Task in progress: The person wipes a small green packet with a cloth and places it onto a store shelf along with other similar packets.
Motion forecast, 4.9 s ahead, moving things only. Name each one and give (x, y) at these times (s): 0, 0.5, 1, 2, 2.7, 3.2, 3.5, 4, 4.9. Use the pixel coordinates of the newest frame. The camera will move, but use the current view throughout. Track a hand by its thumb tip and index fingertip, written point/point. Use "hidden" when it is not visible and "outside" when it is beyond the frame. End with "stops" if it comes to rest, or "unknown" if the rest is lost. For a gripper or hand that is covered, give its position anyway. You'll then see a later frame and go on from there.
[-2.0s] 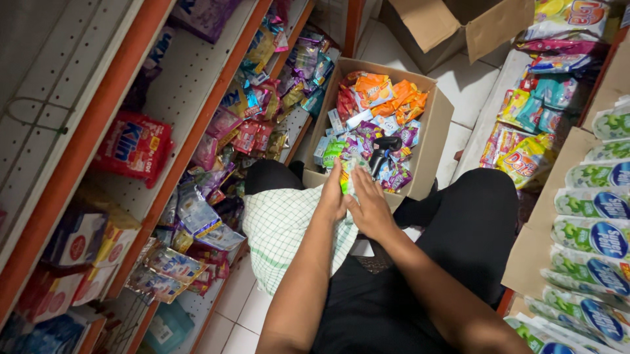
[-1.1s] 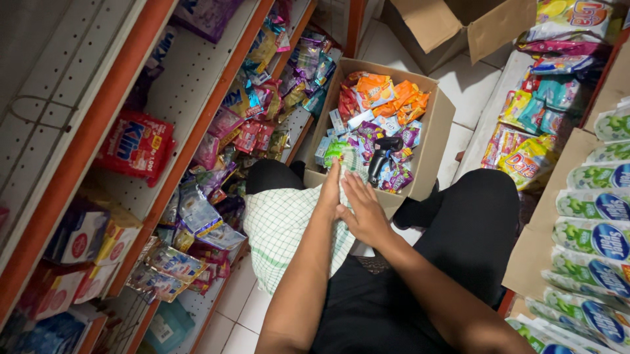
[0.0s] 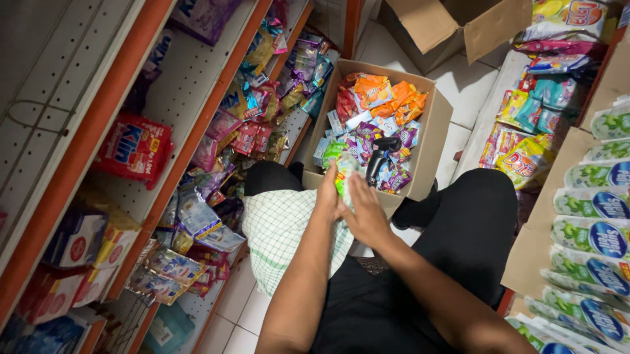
small green Jelita packet: (343, 179) (339, 177) (342, 177) (345, 179) (330, 168) (334, 167) (335, 168) (334, 173) (316, 179)
white and green checked cloth: (289, 232) (290, 234) (290, 235) (290, 235) (271, 244) stops
black barcode scanner: (381, 151) (381, 151) (381, 151) (381, 151) (376, 146) (376, 145) (376, 144) (400, 136) (350, 194)
left hand: (332, 162)/(351, 163) (341, 166)/(345, 161) (340, 168)/(348, 157) (348, 168)/(349, 161) (334, 160)/(332, 154) (337, 161)/(336, 157) (331, 160)/(335, 158) (326, 163)/(330, 158) (300, 157)/(339, 153)
right hand: (341, 204)/(351, 177) (346, 202)/(348, 182) (351, 195)/(363, 171) (353, 197)/(352, 196) (365, 166)/(374, 163) (358, 161)/(374, 157) (361, 162)/(382, 152) (392, 168)/(396, 152) (367, 225)/(362, 220)

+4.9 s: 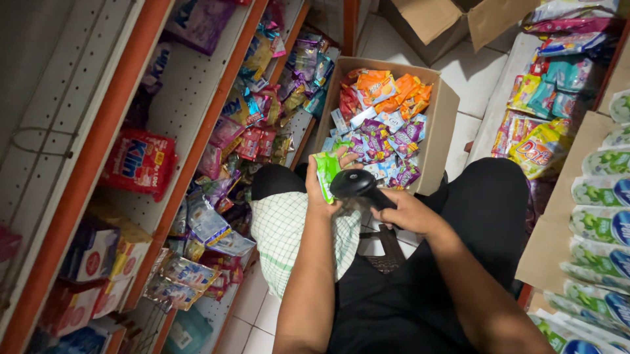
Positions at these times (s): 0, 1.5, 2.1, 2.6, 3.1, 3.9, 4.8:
small green Jelita packet: (326, 175) (329, 173) (328, 172) (329, 172) (331, 173) (311, 191) (119, 199)
black barcode scanner: (360, 187) (388, 154) (380, 151) (378, 153) (367, 154) stops
left hand: (308, 155)/(346, 148) (313, 154)/(332, 147) (309, 151)/(332, 145) (309, 152)/(332, 146) (314, 153)/(329, 157) (302, 185)/(301, 187) (73, 264)/(91, 259)
right hand: (380, 216)/(374, 212) (381, 170)/(394, 166) (371, 172)/(387, 159) (370, 174)/(378, 161) (347, 160)/(343, 165) (315, 182)/(317, 185) (152, 165)/(146, 128)

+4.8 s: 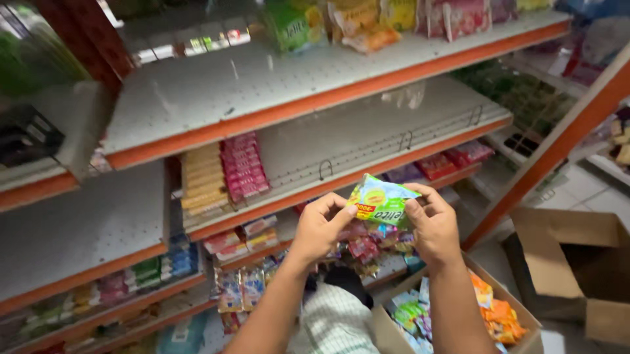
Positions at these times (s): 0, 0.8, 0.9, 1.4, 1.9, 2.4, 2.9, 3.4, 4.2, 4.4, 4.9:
small green Jelita packet: (382, 203) (342, 24) (327, 6) (307, 28) (305, 20) (307, 13) hidden hidden hidden hidden hidden
small green Jelita packet: (407, 314) (407, 314) (407, 314) (407, 314) (407, 314) (407, 314) (407, 314) (407, 314) (407, 314) (416, 293) (426, 295)
left hand: (350, 210)/(352, 214) (320, 41)/(309, 28) (311, 22)/(296, 8) (287, 34)/(276, 17) (296, 39)/(286, 36) (303, 31)/(286, 26) (426, 205)/(425, 203) (422, 320)/(411, 315) (427, 300)/(431, 292) (429, 297)/(429, 289) (445, 288)/(440, 280)
right hand: (408, 201)/(405, 187) (362, 25)/(363, 17) (337, 10)/(337, 5) (330, 35)/(336, 27) (325, 25)/(324, 21) (326, 15)/(329, 15) (436, 253)/(431, 254) (432, 325)/(427, 324) (434, 329)/(431, 331) (431, 328)/(429, 331) (409, 339)/(407, 335)

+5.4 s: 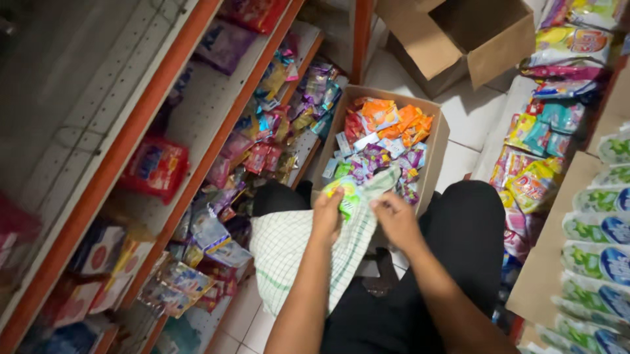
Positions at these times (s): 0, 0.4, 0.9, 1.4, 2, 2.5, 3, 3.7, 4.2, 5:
small green Jelita packet: (344, 196) (350, 206) (358, 198) (357, 207) (358, 210) (361, 215) (356, 206) (349, 193) (352, 196) (336, 202)
white and green checked cloth: (300, 246) (293, 260) (294, 256) (294, 253) (293, 254) (294, 255) (294, 257) (294, 258) (295, 259) (290, 257)
left hand: (342, 189)/(344, 183) (351, 200)/(361, 195) (360, 198)/(365, 188) (369, 217)/(364, 191) (366, 224)/(357, 190) (370, 230)/(366, 193) (367, 212)/(366, 196) (349, 193)/(353, 190) (350, 195)/(347, 189) (327, 189)/(340, 189)
right hand: (374, 202)/(374, 202) (362, 205)/(370, 195) (372, 201)/(365, 197) (369, 202)/(364, 197) (362, 208)/(361, 208) (361, 208)/(362, 207) (368, 198)/(362, 202) (358, 207)/(352, 202) (371, 198)/(366, 197) (339, 232)/(337, 222)

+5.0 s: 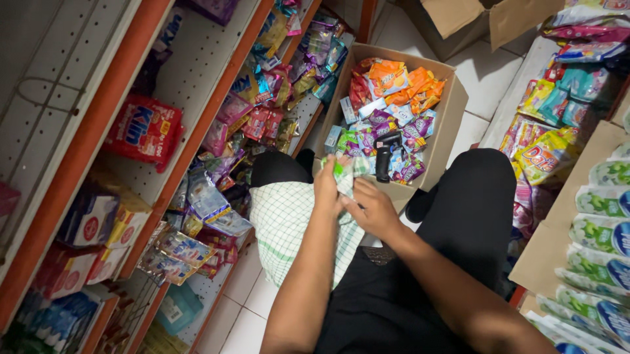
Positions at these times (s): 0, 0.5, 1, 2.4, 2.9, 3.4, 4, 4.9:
small green Jelita packet: (340, 170) (342, 165) (332, 162) (347, 167) (343, 160) (345, 158) (349, 156) (341, 153)
left hand: (332, 157)/(345, 156) (333, 155)/(348, 143) (317, 153)/(339, 140) (330, 156)/(348, 159) (351, 162)/(350, 154) (354, 166)/(350, 152) (342, 159)/(344, 154) (340, 159)/(348, 153)
right hand: (345, 201)/(344, 191) (341, 201)/(345, 174) (333, 211)/(337, 186) (360, 183)/(358, 190) (370, 174)/(370, 182) (373, 169)/(366, 165) (372, 177)/(372, 175) (336, 207)/(342, 177)

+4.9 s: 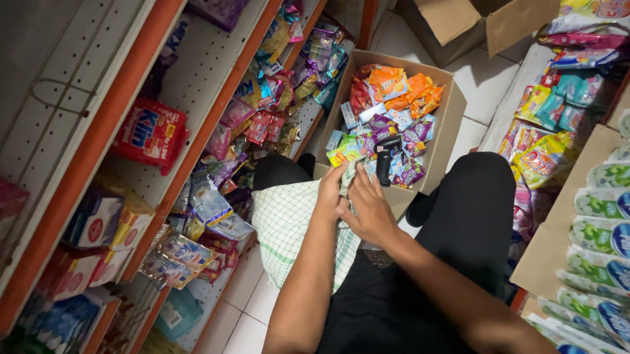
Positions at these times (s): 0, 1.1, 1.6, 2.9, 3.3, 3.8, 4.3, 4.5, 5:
small green Jelita packet: (345, 154) (351, 160) (348, 164) (351, 162) (350, 156) (330, 166) (328, 175) (328, 174) (375, 165)
white and green checked cloth: (294, 226) (297, 222) (296, 222) (298, 219) (322, 202) (332, 218) (319, 229) (317, 232) (307, 224)
left hand: (344, 160)/(352, 155) (341, 158)/(356, 160) (339, 157)/(355, 154) (349, 163)/(358, 164) (342, 161)/(345, 157) (307, 182)/(310, 184) (305, 180)/(310, 190) (316, 174)/(321, 187) (341, 162)/(347, 183)
right hand: (340, 208)/(346, 178) (341, 203)/(349, 175) (343, 202)/(350, 175) (354, 184)/(371, 159) (361, 177)/(380, 149) (339, 181)/(352, 148) (336, 189)/(347, 158) (337, 188)/(348, 157) (383, 182)/(397, 157)

